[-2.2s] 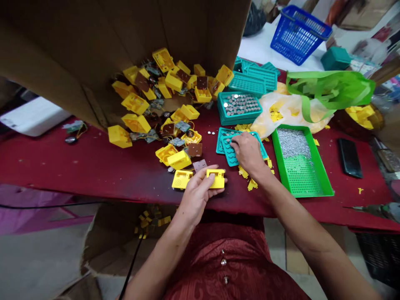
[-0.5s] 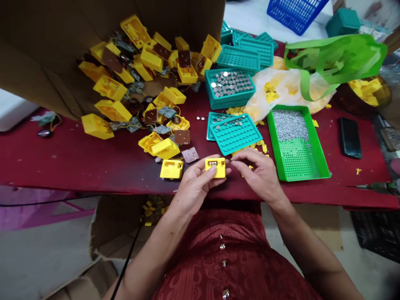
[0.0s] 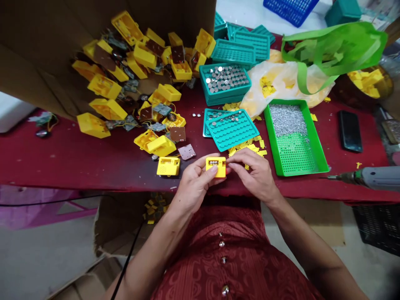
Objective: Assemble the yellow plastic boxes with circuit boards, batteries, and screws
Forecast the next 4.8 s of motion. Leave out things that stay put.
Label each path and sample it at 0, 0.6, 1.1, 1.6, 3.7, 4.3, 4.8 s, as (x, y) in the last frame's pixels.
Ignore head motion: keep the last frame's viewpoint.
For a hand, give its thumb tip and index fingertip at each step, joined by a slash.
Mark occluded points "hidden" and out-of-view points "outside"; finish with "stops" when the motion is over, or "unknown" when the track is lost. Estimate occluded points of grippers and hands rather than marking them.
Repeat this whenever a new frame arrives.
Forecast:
yellow plastic box: (216, 167) (216, 166) (208, 163) (215, 159) (246, 177) (271, 189) (286, 198)
gray electric screwdriver: (375, 178) (375, 178) (375, 178) (375, 178) (375, 178) outside outside
left hand: (222, 166)/(221, 156) (224, 166)/(223, 157) (211, 167)/(213, 154) (217, 161)/(219, 155) (242, 185)/(238, 167) (273, 193)/(279, 181) (283, 199)/(295, 193)
right hand: (231, 164)/(226, 165) (251, 163)/(245, 166) (229, 161)/(232, 166) (245, 155)/(241, 156) (249, 183)/(259, 185) outside/(397, 110) (378, 120)/(359, 118)

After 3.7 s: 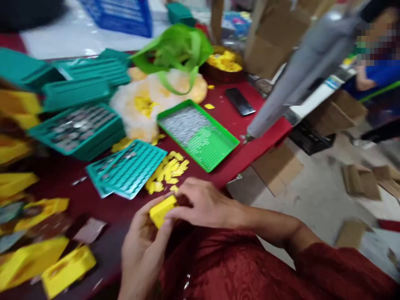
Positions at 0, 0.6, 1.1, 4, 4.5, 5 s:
yellow plastic box: (163, 212) (192, 202) (212, 196) (182, 203) (154, 282) hidden
gray electric screwdriver: (300, 71) (251, 84) (245, 79) hidden (199, 170) (199, 170)
left hand: (167, 221)/(156, 205) (196, 204)/(197, 188) (210, 199)/(216, 186) (185, 199)/(187, 187) (153, 287)/(168, 265) (74, 289)/outside
right hand: (162, 220)/(177, 211) (190, 127)/(192, 103) (197, 111)/(202, 109) unknown

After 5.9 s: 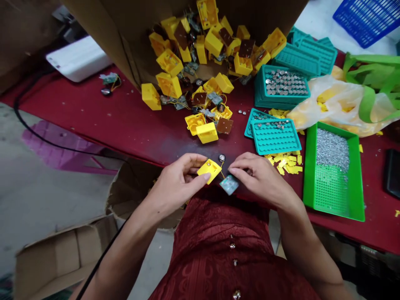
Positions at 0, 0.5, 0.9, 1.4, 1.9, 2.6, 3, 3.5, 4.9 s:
yellow plastic box: (209, 171) (204, 168) (211, 174) (241, 174) (247, 175) (239, 171) (248, 183) (248, 198) (227, 183)
small circuit board with wired buzzer: (229, 184) (217, 181) (222, 152) (255, 157) (256, 160) (247, 157) (252, 165) (248, 169) (225, 204)
left hand: (213, 174)/(207, 162) (208, 169)/(207, 161) (207, 169)/(219, 170) (239, 176)/(246, 159) (248, 179)/(251, 160) (256, 177)/(243, 162) (264, 188)/(257, 172) (261, 203)/(261, 187) (236, 186)/(236, 169)
right hand: (231, 166)/(226, 172) (226, 159)/(223, 158) (240, 137)/(232, 138) (250, 179)/(247, 174) (253, 180)/(246, 177) (273, 179)/(272, 173) (262, 174)/(260, 161) (258, 168)/(255, 167) (238, 212)/(232, 219)

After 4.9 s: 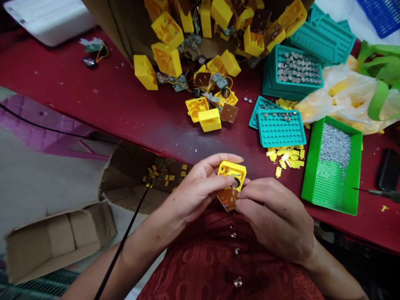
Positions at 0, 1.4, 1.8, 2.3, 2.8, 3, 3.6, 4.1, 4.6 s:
yellow plastic box: (231, 176) (240, 173) (241, 172) (239, 177) (246, 172) (250, 172) (254, 166) (270, 174) (284, 176)
small circuit board with wired buzzer: (228, 197) (243, 178) (242, 174) (241, 177) (248, 173) (251, 173) (254, 167) (270, 174) (284, 176)
gray electric screwdriver: (389, 195) (389, 195) (389, 195) (389, 195) (389, 195) (389, 195) (389, 195) hidden outside
left hand: (241, 179)/(241, 161) (248, 187)/(247, 157) (251, 177)/(246, 156) (246, 174)/(242, 156) (254, 171)/(253, 156) (256, 171)/(254, 155) (256, 161)/(257, 152) (281, 174)/(271, 158) (292, 174)/(282, 162)
right hand: (243, 206)/(236, 213) (252, 174)/(249, 179) (260, 174)/(245, 174) (257, 174)/(247, 175) (261, 178)/(255, 169) (263, 179)/(259, 170) unknown

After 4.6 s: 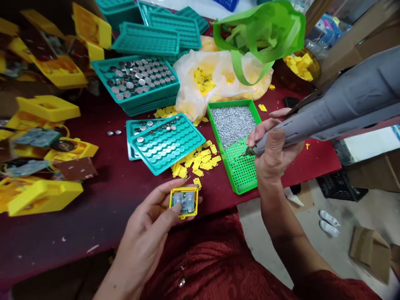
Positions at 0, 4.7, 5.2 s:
yellow plastic box: (184, 202) (138, 216) (120, 203)
small circuit board with wired buzzer: (184, 202) (131, 215) hidden
gray electric screwdriver: (331, 108) (320, 165) (320, 165)
left hand: (185, 198)/(183, 183) (145, 220)/(155, 186) (105, 200)/(132, 183)
right hand: (268, 130)/(274, 119) (171, 139)/(165, 136) (175, 129)/(176, 130)

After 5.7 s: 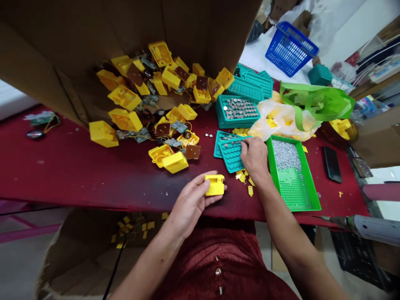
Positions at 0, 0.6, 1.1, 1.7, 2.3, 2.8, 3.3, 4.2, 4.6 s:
yellow plastic box: (214, 185) (215, 184) (215, 183) (211, 179) (211, 181) (217, 186) (216, 168) (216, 191) (217, 192)
bunch of silver button batteries: hidden hidden hidden (216, 177) (215, 178) (225, 176) (234, 173) (221, 183) (215, 188)
left hand: (214, 178)/(218, 173) (219, 184)/(217, 173) (221, 183)/(216, 173) (219, 183)/(212, 167) (217, 184)/(211, 170) (222, 187)/(218, 174) (210, 173)/(223, 159) (225, 195)/(228, 182) (222, 196)/(223, 180)
right hand: (244, 142)/(240, 143) (240, 147)/(237, 149) (237, 151)/(233, 151) (220, 175)/(217, 176) (223, 183)/(217, 179) (227, 178)/(220, 180) (235, 170)/(230, 169) (215, 193)/(214, 197) (231, 180)/(220, 179)

